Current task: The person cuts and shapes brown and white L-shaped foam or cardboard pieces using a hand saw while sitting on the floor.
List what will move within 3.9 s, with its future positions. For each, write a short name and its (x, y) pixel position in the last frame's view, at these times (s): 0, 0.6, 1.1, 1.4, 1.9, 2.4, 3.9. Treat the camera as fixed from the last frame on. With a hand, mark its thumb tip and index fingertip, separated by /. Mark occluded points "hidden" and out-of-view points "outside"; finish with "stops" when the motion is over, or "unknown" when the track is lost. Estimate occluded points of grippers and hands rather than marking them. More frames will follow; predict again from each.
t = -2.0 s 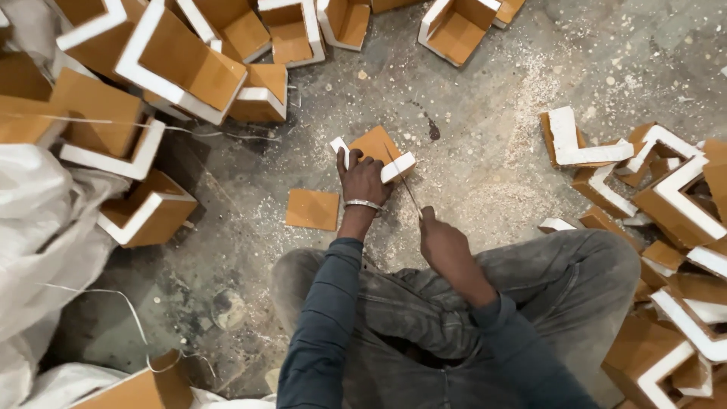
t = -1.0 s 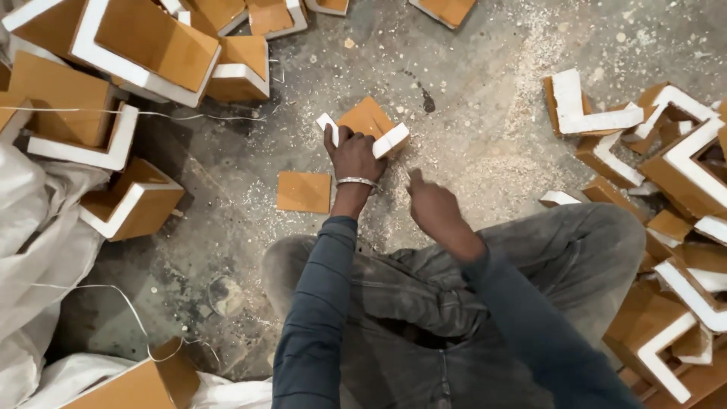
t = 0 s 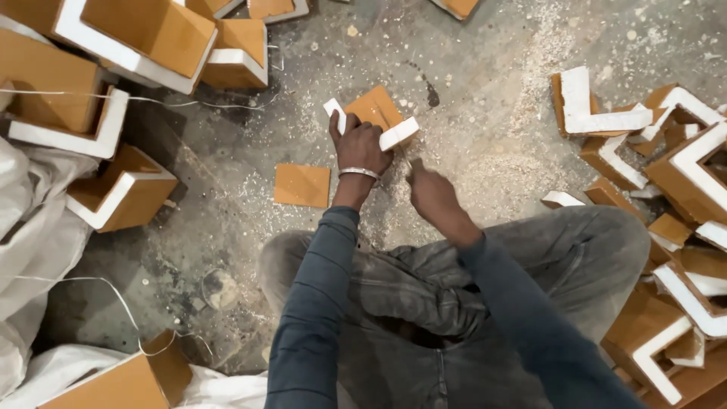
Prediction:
saw knife with pale wooden handle: (412, 168) (420, 183) (409, 160) (412, 184) (409, 185) (409, 180) (403, 185)
brown and white foam corner piece: (371, 119) (371, 113) (373, 115) (382, 158) (377, 148) (378, 146) (384, 150)
left hand: (389, 142)/(380, 137) (391, 140)/(380, 134) (391, 139)/(378, 133) (396, 163)/(372, 147) (421, 131)/(386, 134) (418, 123)/(384, 130) (411, 112)/(380, 121)
right hand: (411, 175)/(416, 160) (415, 183)/(423, 176) (406, 166)/(415, 158) (416, 195)/(421, 187) (414, 203)/(419, 196) (407, 194)/(413, 190) (406, 201)/(409, 192)

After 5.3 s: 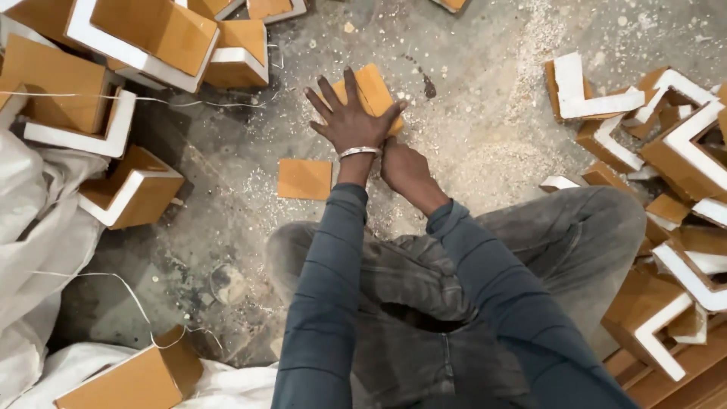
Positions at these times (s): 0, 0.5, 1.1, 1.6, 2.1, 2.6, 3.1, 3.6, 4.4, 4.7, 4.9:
saw knife with pale wooden handle: (389, 144) (401, 182) (399, 175) (400, 178) (401, 180) (399, 178) (400, 189) (400, 192) (417, 213) stops
brown and white foam corner piece: (363, 102) (364, 104) (362, 104) (364, 104) (365, 107) (365, 105) (362, 103) (360, 109) (335, 118) (332, 115) (330, 114)
narrow L-shaped foam offcut: hidden hidden hidden hidden hidden hidden hidden hidden (395, 105) (416, 114) (458, 93)
left hand: (400, 106)/(345, 71) (394, 104)/(348, 70) (395, 104)/(349, 70) (394, 99)/(348, 67) (394, 101)/(349, 67) (393, 101)/(348, 69) (390, 94)/(343, 60) (384, 97)/(341, 67) (360, 102)/(320, 72) (347, 111)/(302, 70) (340, 114)/(294, 73)
right hand: (384, 156)/(390, 150) (401, 195)/(405, 184) (397, 182)/(403, 174) (402, 184)/(405, 177) (403, 185)/(405, 174) (400, 188)/(403, 174) (402, 196)/(408, 184) (401, 204)/(403, 196) (387, 143)/(393, 122) (403, 153)/(414, 129) (454, 145)/(467, 119)

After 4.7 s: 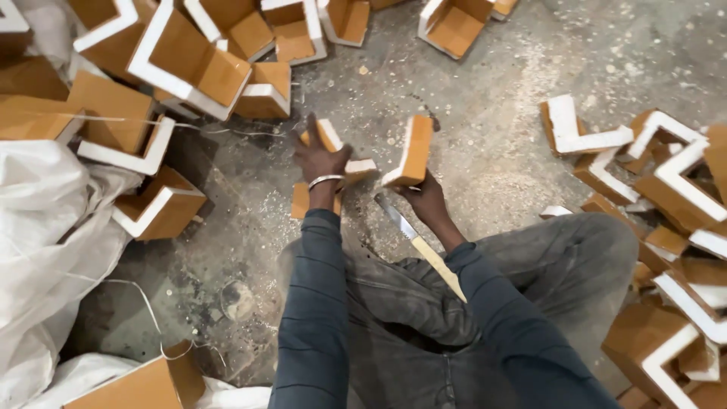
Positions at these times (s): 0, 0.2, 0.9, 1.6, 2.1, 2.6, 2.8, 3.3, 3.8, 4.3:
saw knife with pale wooden handle: (418, 242) (418, 242) (418, 242) (418, 242) (406, 243) (419, 232) (418, 230) (434, 223) (425, 201) (419, 193)
brown and white foam corner piece: (337, 155) (339, 154) (388, 178) (371, 48) stops
brown and white foam corner piece: (191, 62) (191, 62) (191, 62) (191, 62) (149, 70) (250, 165) (312, 207) (356, 182) (371, 154) (368, 154)
narrow L-shaped foam offcut: (411, 152) (445, 133) (636, 230) stops
left hand: (349, 148)/(310, 113) (343, 151)/(304, 116) (379, 173)/(354, 132) (354, 131)/(327, 122) (215, 93)/(164, 78) (290, 178)/(281, 167) (358, 201)/(345, 189) (371, 200)/(368, 183) (389, 175)/(379, 156) (390, 175)/(383, 161)
right hand: (400, 187)/(410, 166) (445, 179)/(456, 156) (492, 213)/(504, 175) (383, 130)/(393, 96) (420, 272)/(415, 234) (422, 254)/(424, 219) (421, 252)/(424, 220) (438, 240)/(432, 217) (423, 210)/(428, 194) (420, 207)/(425, 190)

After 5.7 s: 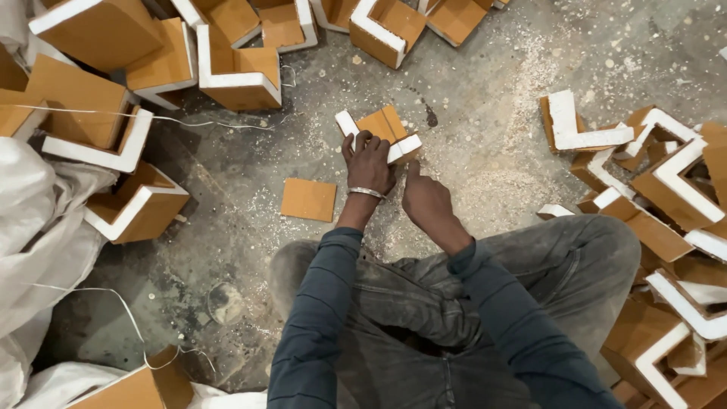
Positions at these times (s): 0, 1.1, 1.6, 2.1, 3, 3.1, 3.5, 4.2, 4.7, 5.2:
saw knife with pale wooden handle: (410, 168) (409, 170) (406, 163) (405, 161) (412, 199) (413, 199) (411, 205) (420, 232) stops
brown and white foam corner piece: (379, 135) (374, 131) (376, 129) (375, 129) (388, 176) (388, 176) (383, 175) (388, 172) stops
left hand: (394, 164)/(388, 149) (395, 162)/(383, 154) (398, 161)/(385, 152) (397, 160)/(387, 150) (398, 179)/(388, 160) (402, 180)/(396, 148) (428, 161)/(397, 158) (426, 152)/(396, 154) (425, 146)/(394, 150) (421, 141)/(391, 146)
right hand: (414, 187)/(419, 167) (412, 192)/(415, 174) (404, 177)/(409, 170) (403, 175)/(408, 165) (409, 209)/(418, 202) (412, 208)/(417, 204) (411, 218)/(418, 210) (417, 240)/(427, 232) stops

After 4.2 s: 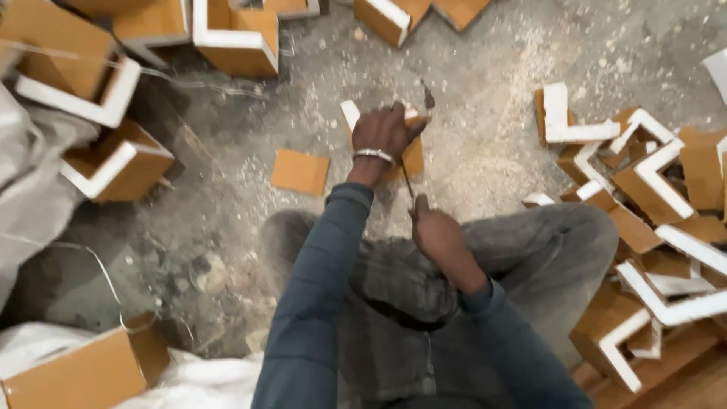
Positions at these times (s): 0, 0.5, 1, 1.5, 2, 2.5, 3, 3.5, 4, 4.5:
saw knife with pale wooden handle: (415, 203) (411, 201) (411, 203) (413, 198) (418, 197) (413, 197) (412, 195) (412, 202) (398, 170) (392, 170)
brown and white foam corner piece: (386, 140) (389, 138) (392, 138) (394, 129) (394, 122) (392, 125) (391, 123) (391, 127) (382, 126) (372, 121)
left hand: (428, 120)/(395, 122) (427, 114)/(394, 117) (423, 108)/(391, 113) (419, 94)/(387, 105) (416, 83)/(387, 99) (415, 85)/(385, 101) (412, 83)/(383, 101) (412, 85)/(383, 102) (405, 94)/(380, 78) (415, 132)/(370, 91)
right hand: (412, 210)/(422, 204) (408, 208)/(418, 200) (408, 211)/(417, 205) (412, 206)/(420, 195) (414, 205)/(422, 196) (410, 201)/(419, 195) (411, 203)/(418, 196) (408, 207)/(416, 201) (398, 176)/(403, 166) (381, 175)/(390, 166)

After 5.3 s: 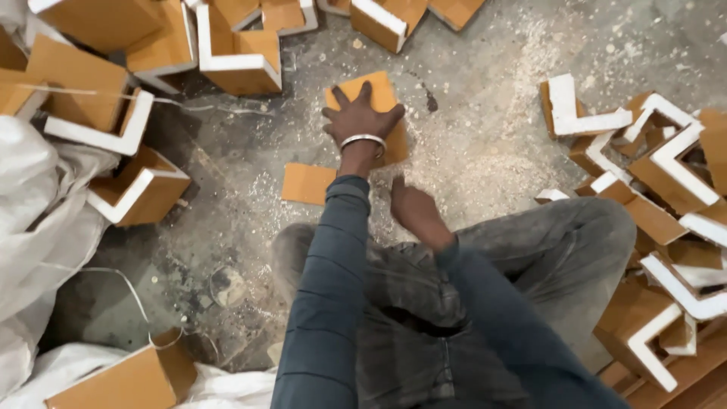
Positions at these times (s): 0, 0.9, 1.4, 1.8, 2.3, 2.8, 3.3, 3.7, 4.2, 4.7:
saw knife with pale wooden handle: (398, 184) (413, 232) (407, 224) stops
brown and white foam corner piece: (368, 118) (368, 123) (345, 136) (354, 129) (372, 129) (405, 136) (390, 128) outside outside outside
brown and white foam corner piece: (240, 56) (240, 56) (240, 56) (240, 56) (240, 56) (240, 56) (240, 56) (240, 56) (240, 56) (301, 66)
narrow L-shaped foam offcut: hidden hidden (402, 142) (489, 115) (675, 201) (623, 186) stops
left hand: (406, 114)/(369, 84) (396, 121)/(365, 89) (369, 134)/(353, 100) (366, 136)/(346, 94) (374, 132)/(359, 89) (387, 136)/(369, 94) (382, 117)/(358, 88) (378, 110)/(354, 92) (329, 69)/(297, 56) (302, 62)/(281, 59)
right hand: (394, 191)/(401, 183) (410, 233)/(422, 219) (397, 178)/(400, 158) (484, 169)/(498, 147) (667, 243)/(686, 220) (637, 205)/(652, 188) (408, 161)/(414, 138) (431, 9)/outside (280, 80)/(271, 42) (322, 95)/(317, 75)

